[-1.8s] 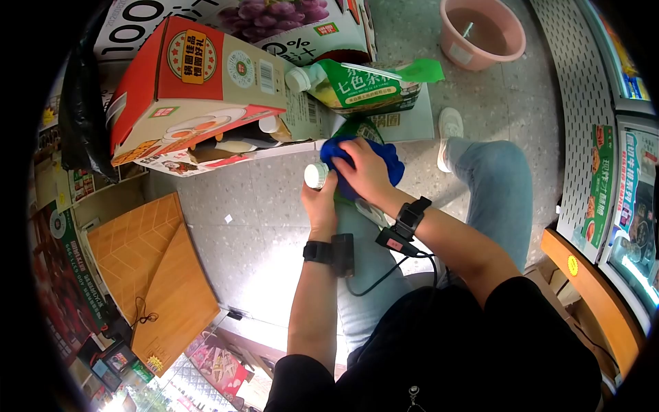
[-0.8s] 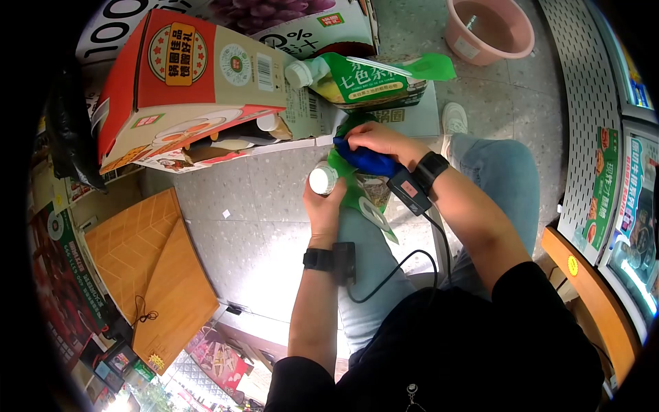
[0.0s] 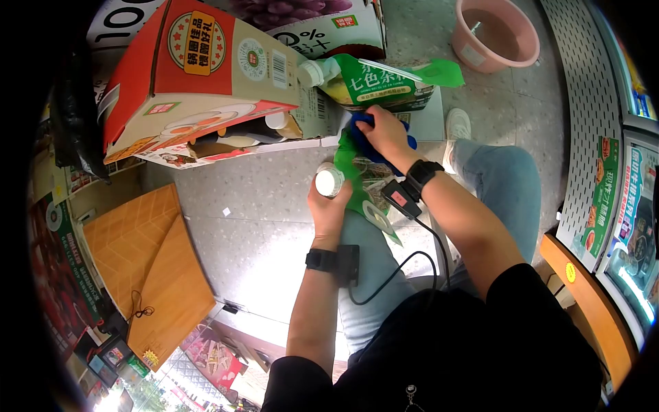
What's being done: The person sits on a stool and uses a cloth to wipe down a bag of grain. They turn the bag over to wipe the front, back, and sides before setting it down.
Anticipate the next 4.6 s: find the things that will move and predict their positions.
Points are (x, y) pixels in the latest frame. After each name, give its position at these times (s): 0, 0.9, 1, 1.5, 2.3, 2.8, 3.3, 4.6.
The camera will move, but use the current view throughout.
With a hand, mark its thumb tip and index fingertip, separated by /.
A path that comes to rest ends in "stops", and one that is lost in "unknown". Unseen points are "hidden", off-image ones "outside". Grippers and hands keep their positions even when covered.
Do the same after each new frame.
green bag of mixed grain: (364, 182) (365, 184) (366, 177) (364, 174) (354, 171) (356, 174) (350, 163) (376, 172)
blue cloth: (375, 139) (373, 143) (378, 137) (380, 141) (385, 152) (377, 138) (386, 159) (398, 182)
left hand: (346, 177)/(335, 170) (353, 183)/(339, 172) (352, 182)/(337, 171) (348, 181)/(335, 170) (342, 176)/(330, 171) (343, 174)/(331, 167) (346, 172)/(335, 166) (375, 180)/(362, 171)
right hand: (356, 121)/(364, 112) (344, 134)/(351, 128) (350, 124)/(357, 116) (355, 125)/(363, 117) (359, 134)/(366, 128) (346, 131)/(352, 120) (356, 148)/(366, 141) (394, 152)/(401, 147)

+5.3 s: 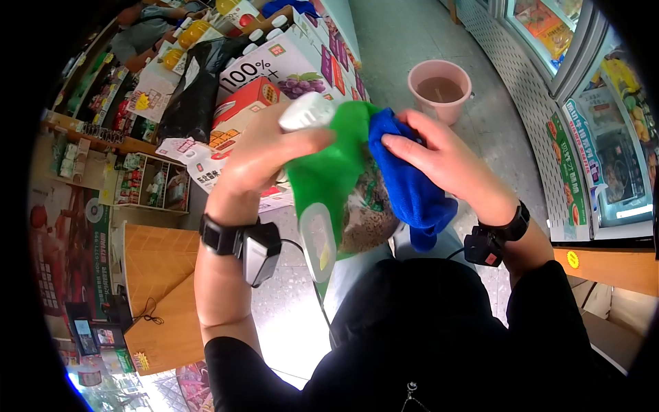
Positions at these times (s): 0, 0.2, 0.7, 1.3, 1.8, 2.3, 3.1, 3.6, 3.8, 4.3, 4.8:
green bag of mixed grain: (347, 185) (354, 213) (345, 199) (310, 235) (296, 203) (293, 201) (305, 196) (297, 191) (300, 201) (304, 199) (309, 198)
blue cloth: (412, 183) (409, 215) (386, 208) (342, 196) (337, 229) (341, 215) (321, 242) (307, 236) (325, 240) (338, 242) (346, 214)
left hand: (332, 134)/(333, 124) (348, 154)/(352, 143) (339, 216)/(324, 155) (288, 216)/(301, 199) (271, 228)/(284, 205) (229, 214)/(268, 192) (245, 214)/(273, 204) (244, 207)/(276, 193) (242, 207)/(271, 192) (274, 231)/(286, 220) (276, 234)/(279, 219)
right hand: (387, 139)/(388, 133) (385, 175)/(388, 161) (363, 174)/(373, 161) (312, 172)/(327, 136) (324, 251)/(316, 227) (333, 237)/(322, 214) (318, 265)/(305, 255) (294, 248)/(282, 235) (320, 258)/(303, 252) (333, 272)/(316, 264) (337, 216)/(333, 200)

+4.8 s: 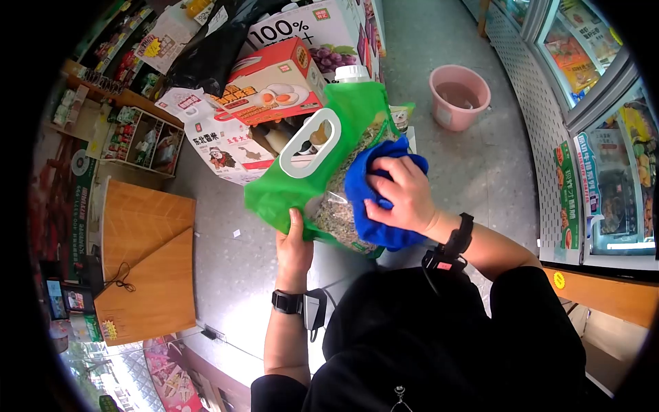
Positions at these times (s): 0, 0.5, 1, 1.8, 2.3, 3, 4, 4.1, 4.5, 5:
blue cloth: (383, 196) (405, 169) (400, 179) (397, 161) (405, 190) (395, 129) (407, 139) (413, 148) (426, 160) (436, 148)
left hand: (291, 207)/(294, 190) (285, 202)/(289, 184) (274, 199)/(281, 183) (276, 196)/(287, 184) (275, 199)/(287, 185) (279, 200)/(280, 184) (269, 182)/(280, 172) stops
right hand: (372, 196)/(372, 178) (396, 129)/(402, 112) (388, 137)/(392, 123) (376, 141)/(383, 115) (382, 200)/(386, 178) (383, 88)/(379, 85) (391, 98)/(384, 98) (398, 108)/(391, 105) (415, 124)/(408, 118) (444, 123)/(431, 110)

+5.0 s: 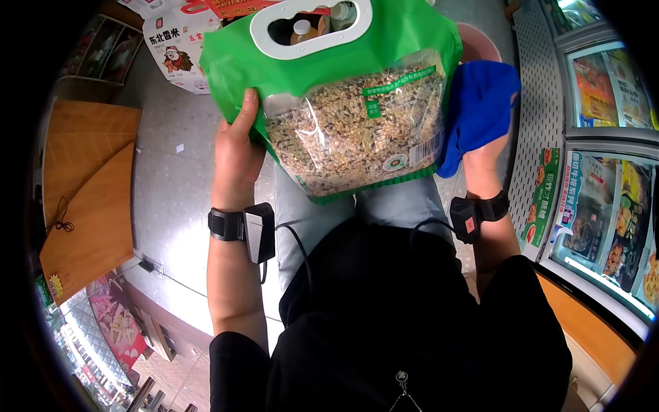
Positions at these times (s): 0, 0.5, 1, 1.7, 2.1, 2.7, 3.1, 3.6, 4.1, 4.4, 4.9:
green bag of mixed grain: (345, 95) (339, 100) (346, 96) (335, 99) (316, 89) (312, 56) (314, 62) (328, 64) (336, 80) (338, 84) (342, 87)
blue cloth: (478, 109) (435, 125) (481, 125) (426, 137) (390, 117) (353, 128) (363, 142) (370, 152) (341, 158) (319, 162) (312, 168)
left hand: (248, 87)/(261, 74) (249, 87)/(258, 73) (248, 90)/(261, 77) (247, 87)/(263, 76) (245, 91)/(263, 79) (222, 111)/(260, 88) (275, 147)/(246, 100) (340, 173)/(304, 120) (359, 185)/(381, 139) (310, 182)/(291, 131) (289, 188)/(277, 144)
right hand: (502, 90)/(486, 66) (421, 126)/(446, 95) (496, 124)/(482, 102) (399, 171)/(412, 133) (323, 172)/(332, 119) (283, 174)/(280, 105) (311, 194)/(292, 148) (431, 41)/(415, 39) (430, 44)/(415, 45) (426, 37)/(414, 36) (425, 37)/(416, 37)

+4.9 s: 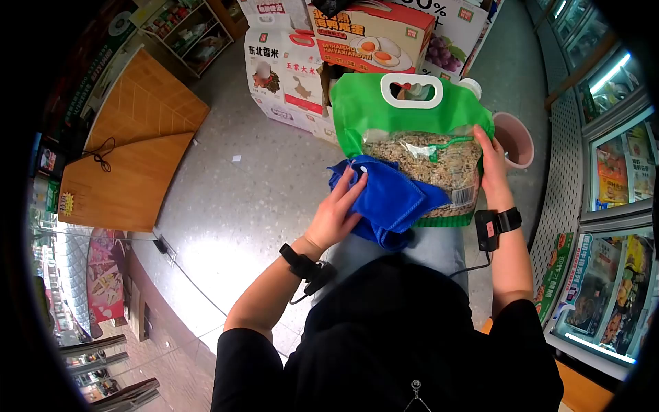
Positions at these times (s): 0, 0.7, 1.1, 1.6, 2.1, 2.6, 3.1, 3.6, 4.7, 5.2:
green bag of mixed grain: (414, 149) (414, 150) (417, 147) (419, 135) (435, 131) (445, 130) (466, 137) (469, 138) (478, 163) (461, 164)
blue cloth: (383, 200) (367, 191) (397, 197) (426, 193) (432, 194) (469, 186) (480, 200) (466, 199) (524, 181) (486, 195)
left hand: (358, 211)/(365, 173) (344, 200)/(349, 164) (385, 221)/(404, 191) (427, 212)/(467, 194) (427, 220)/(466, 201) (475, 201)/(508, 170) (480, 221)/(497, 180) (496, 123)/(481, 82) (502, 135)/(486, 102) (500, 133)/(482, 98)
right hand: (477, 125)/(471, 124) (480, 128)/(474, 125) (484, 128)/(474, 129) (491, 128)/(470, 130) (511, 138)/(477, 132) (515, 146)/(487, 132) (514, 169)/(494, 143) (483, 197)/(492, 147) (529, 150)/(517, 131) (497, 166)/(504, 159)

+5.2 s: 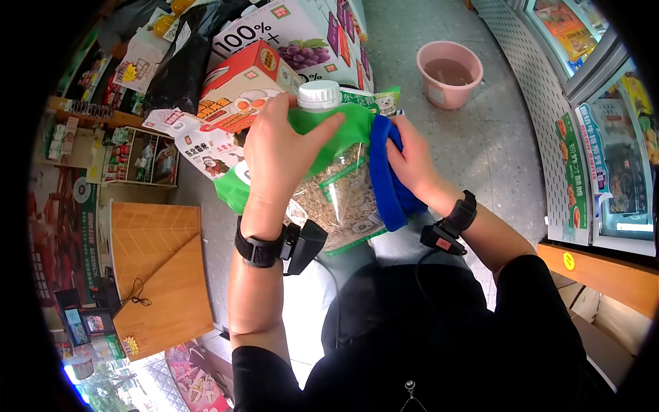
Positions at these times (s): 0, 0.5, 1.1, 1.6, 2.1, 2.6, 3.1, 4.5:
green bag of mixed grain: (327, 175) (324, 186) (285, 207) (270, 207) (273, 208) (268, 208) (287, 200) (315, 178)
blue cloth: (391, 173) (412, 194) (405, 155) (372, 204) (378, 201) (368, 176) (365, 168) (374, 175)
left hand: (335, 116)/(295, 102) (311, 132)/(272, 117) (237, 167)/(213, 169) (222, 169)/(204, 174) (218, 177)/(202, 183) (199, 197)/(187, 197) (229, 222)/(212, 210) (309, 211)/(276, 156)
right hand: (383, 136)/(387, 121) (404, 174)/(405, 159) (409, 122)/(394, 122) (361, 161)/(353, 156) (367, 161)/(358, 159) (346, 129)/(340, 114) (342, 145)/(332, 104) (379, 210)/(366, 183)

